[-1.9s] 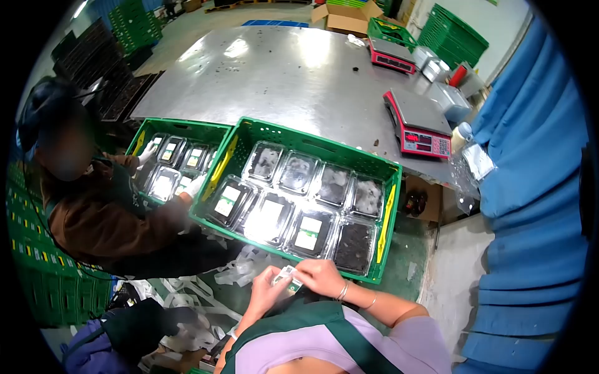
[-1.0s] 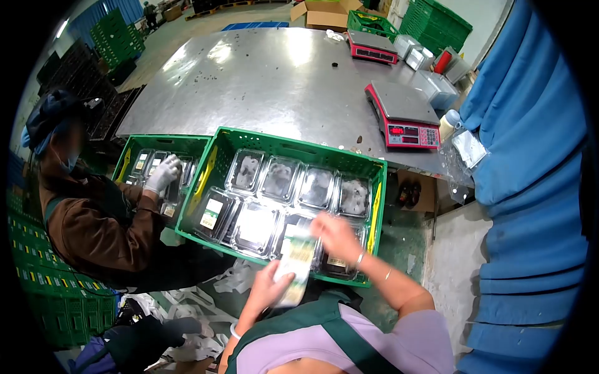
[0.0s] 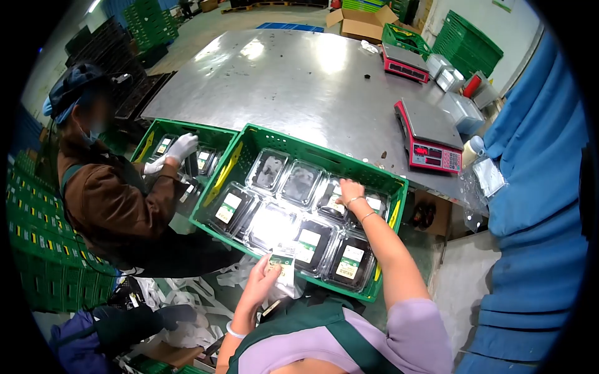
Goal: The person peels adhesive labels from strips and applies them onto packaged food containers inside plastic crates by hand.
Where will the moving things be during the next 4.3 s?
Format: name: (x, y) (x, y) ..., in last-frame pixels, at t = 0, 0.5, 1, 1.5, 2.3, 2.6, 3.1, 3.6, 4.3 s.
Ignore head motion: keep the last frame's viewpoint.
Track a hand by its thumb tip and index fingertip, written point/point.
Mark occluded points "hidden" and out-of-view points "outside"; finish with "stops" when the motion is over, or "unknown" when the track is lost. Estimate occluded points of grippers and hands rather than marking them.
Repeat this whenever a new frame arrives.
strip of adhesive labels: (282, 269) (266, 261) (250, 324) hidden hidden hidden hidden hidden hidden
strip of adhesive labels: hidden hidden hidden outside outside outside (247, 373) (308, 362) outside
left hand: (281, 268)/(282, 256) (268, 260)/(267, 260) (256, 335)/(240, 325) (281, 361)/(270, 358) outside outside outside outside (288, 365)/(279, 355)
right hand: (336, 201)/(343, 185) (275, 246)/(283, 243) (315, 173)/(319, 162) (228, 279)/(235, 270) outside outside outside (376, 243)/(374, 231) (294, 363)/(287, 356)

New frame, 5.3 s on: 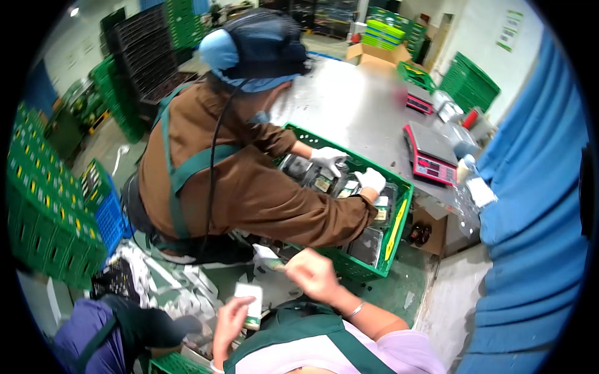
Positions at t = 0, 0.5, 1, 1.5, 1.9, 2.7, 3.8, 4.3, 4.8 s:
strip of adhesive labels: (248, 305) (260, 289) (257, 261) (272, 246) (269, 249) (276, 253) (280, 272) (290, 263) (303, 258)
left hand: (245, 308)/(248, 298) (269, 300)/(274, 291) (273, 271)/(273, 260) (281, 254)/(278, 247) (267, 250)/(266, 248) (273, 250)/(270, 242) (278, 267)/(280, 260) (289, 267)/(289, 259) (297, 265)/(297, 259)
right hand: (291, 269)/(292, 269) (272, 285)/(272, 266) (289, 199)/(291, 201) (271, 211)/(271, 213) (295, 166)/(303, 162) (275, 185)/(280, 182) (296, 219)/(300, 208) (330, 226)/(337, 217) (328, 228)/(329, 228)

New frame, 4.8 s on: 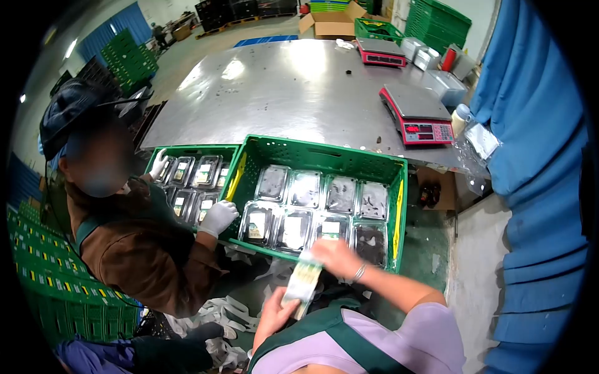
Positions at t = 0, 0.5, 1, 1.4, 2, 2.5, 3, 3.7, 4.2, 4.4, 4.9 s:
strip of adhesive labels: (299, 290) (305, 301) (306, 292) (306, 284) (306, 273) (300, 279) (288, 267) (285, 283) (277, 282) (273, 285) (270, 293)
left hand: (295, 301)/(294, 293) (300, 297)/(304, 289) (326, 271)/(320, 258) (305, 280)/(300, 269) (300, 278)/(300, 274) (296, 278)/(294, 270) (284, 266)/(276, 256) (277, 274)/(277, 268) (278, 287)/(277, 279) (269, 284)/(266, 276) (267, 300)/(265, 292)
right hand: (315, 256)/(318, 254) (336, 265)/(341, 256) (384, 216)/(386, 212) (372, 205)/(374, 194) (317, 209)/(321, 208) (301, 259)/(302, 255) (287, 257)/(291, 255) (278, 247)/(281, 246) (273, 189)/(272, 175) (263, 209)/(261, 201) (258, 222)/(262, 213)

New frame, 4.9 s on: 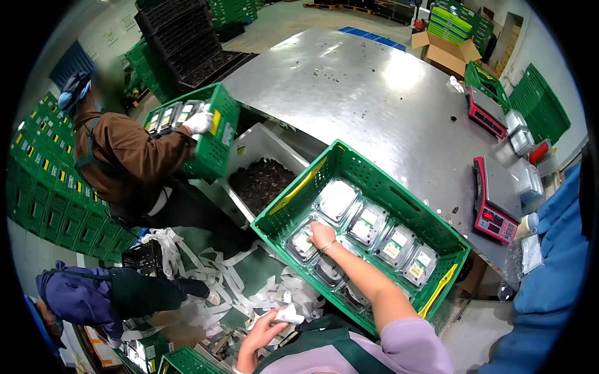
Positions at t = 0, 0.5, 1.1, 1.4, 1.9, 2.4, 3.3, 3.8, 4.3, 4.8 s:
strip of adhesive labels: (288, 316) (303, 313) (312, 330) (319, 324) (311, 325) (324, 326) (322, 285) (258, 257) (195, 189) (197, 230)
green plastic crate of food containers: (360, 238) (360, 238) (360, 238) (360, 238) (360, 238) (360, 238) (367, 240) (301, 211) (243, 165) (253, 162)
left hand: (283, 322)/(283, 312) (299, 312)/(300, 305) (310, 322)/(312, 316) (317, 320)/(315, 319) (306, 331)/(310, 322) (312, 329)/(312, 323) (320, 285)/(327, 279) (254, 258)/(262, 252) (191, 184)/(196, 181) (197, 230)/(200, 227)
right hand: (307, 234)/(315, 227) (311, 296)/(315, 293) (322, 308)/(325, 304) (339, 303)/(341, 302) (367, 282)/(376, 276) (372, 297)/(374, 295) (444, 281)/(440, 288) (413, 254)/(410, 254) (295, 173)/(296, 182) (311, 193)/(310, 204)

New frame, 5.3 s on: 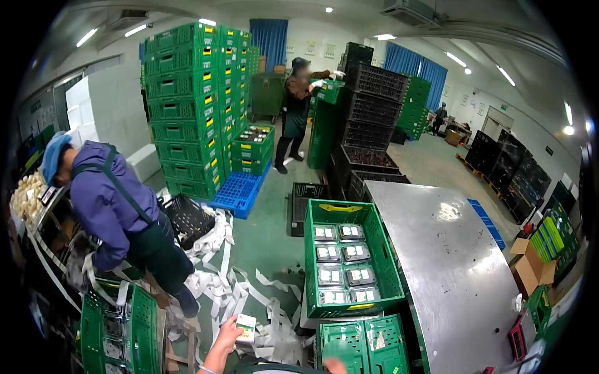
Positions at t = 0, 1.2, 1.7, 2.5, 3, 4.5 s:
strip of adhesive labels: (244, 329) outside (143, 346) (116, 263) (194, 239) (191, 345)
green plastic crate of food containers: hidden (59, 170) (59, 170) (59, 170) (59, 170) outside
left hand: (243, 331)/(240, 315) outside/(186, 370) (137, 353)/(142, 345) (109, 254)/(118, 248) (189, 222)/(195, 222) (192, 341)/(201, 336)
right hand: (322, 363)/(322, 363) outside/(193, 373) outside/(230, 373) outside (365, 331)/(364, 328) outside

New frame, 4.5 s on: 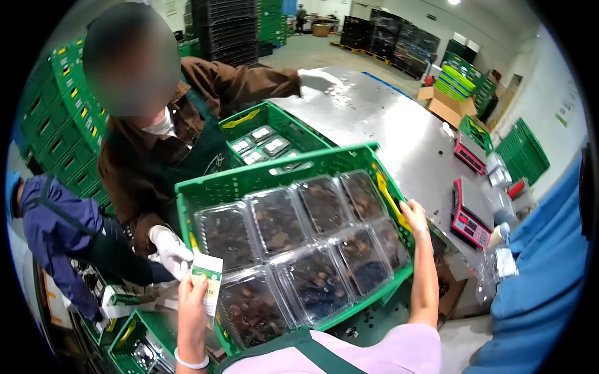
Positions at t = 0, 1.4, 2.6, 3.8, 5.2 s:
strip of adhesive labels: (206, 283) (274, 202) (340, 230) (356, 254) (346, 297)
green plastic crate of food containers: (295, 251) (364, 226) stops
left hand: (204, 277)/(206, 267) (270, 204)/(271, 197) (335, 233)/(334, 229) (355, 260)/(356, 256) (339, 308)/(339, 301)
right hand: (400, 204)/(404, 209) (429, 256)/(442, 238) (354, 207)/(354, 211) (399, 214)/(408, 206) (371, 278)/(371, 279)

